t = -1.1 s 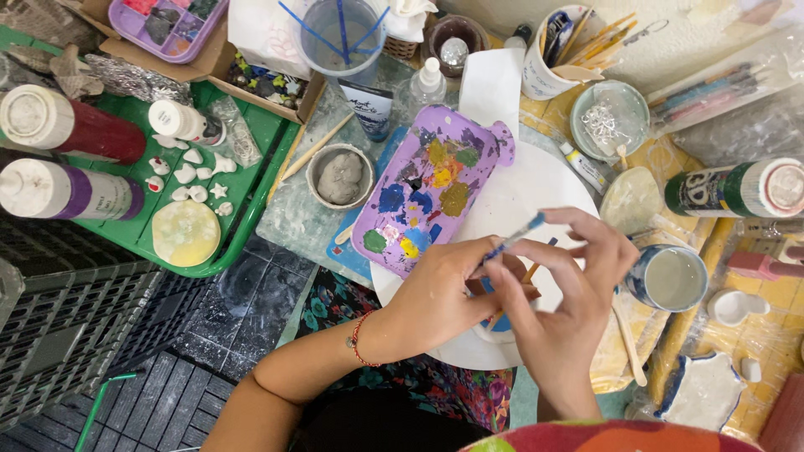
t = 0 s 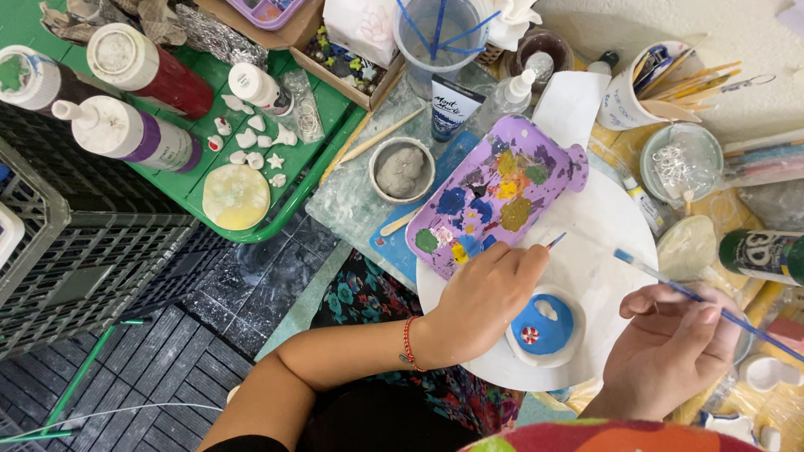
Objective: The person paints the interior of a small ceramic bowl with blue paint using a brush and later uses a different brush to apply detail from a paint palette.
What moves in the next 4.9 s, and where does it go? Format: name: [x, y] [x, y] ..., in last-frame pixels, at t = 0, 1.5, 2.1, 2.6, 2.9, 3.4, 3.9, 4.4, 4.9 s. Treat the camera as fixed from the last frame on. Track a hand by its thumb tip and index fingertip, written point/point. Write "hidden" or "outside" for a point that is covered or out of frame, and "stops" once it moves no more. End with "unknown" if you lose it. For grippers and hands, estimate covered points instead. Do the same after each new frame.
long blue paintbrush: [714, 308] [644, 157] [603, 261] [595, 278] [579, 309] [554, 309] [553, 305] [544, 297] [548, 300]
small orange paintbrush: [543, 251] [533, 276] stops
left hand: [523, 283]/[536, 258] [430, 210]/[422, 162] [436, 207]/[441, 187] [432, 204]/[443, 192] [436, 203]/[442, 178] [439, 204]/[451, 176] [440, 203]/[450, 180] [440, 201]/[442, 172] [441, 201]/[445, 172]
right hand: [710, 313]/[686, 306] [634, 152]/[632, 164] [570, 254]/[584, 248] [563, 264]/[565, 264] [551, 288]/[556, 277] [534, 294]/[545, 286] [529, 288]/[546, 282] [520, 282]/[536, 275] [529, 283]/[542, 279]

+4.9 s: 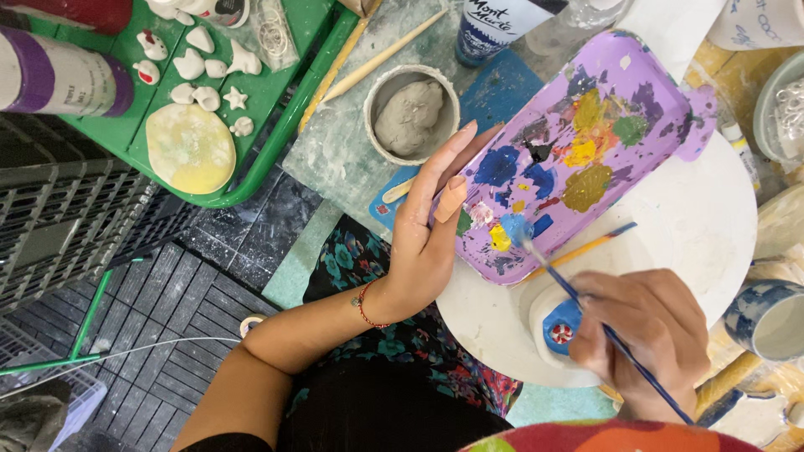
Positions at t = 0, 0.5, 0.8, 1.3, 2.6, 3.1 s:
long blue paintbrush: [608, 330] [608, 338] [662, 323] [632, 346] [625, 338] [627, 340]
right hand: [580, 299]/[603, 301] [582, 316]/[601, 321] [635, 294]/[643, 280] [610, 312]/[605, 303] [603, 302]/[603, 302] [598, 300]/[593, 305]

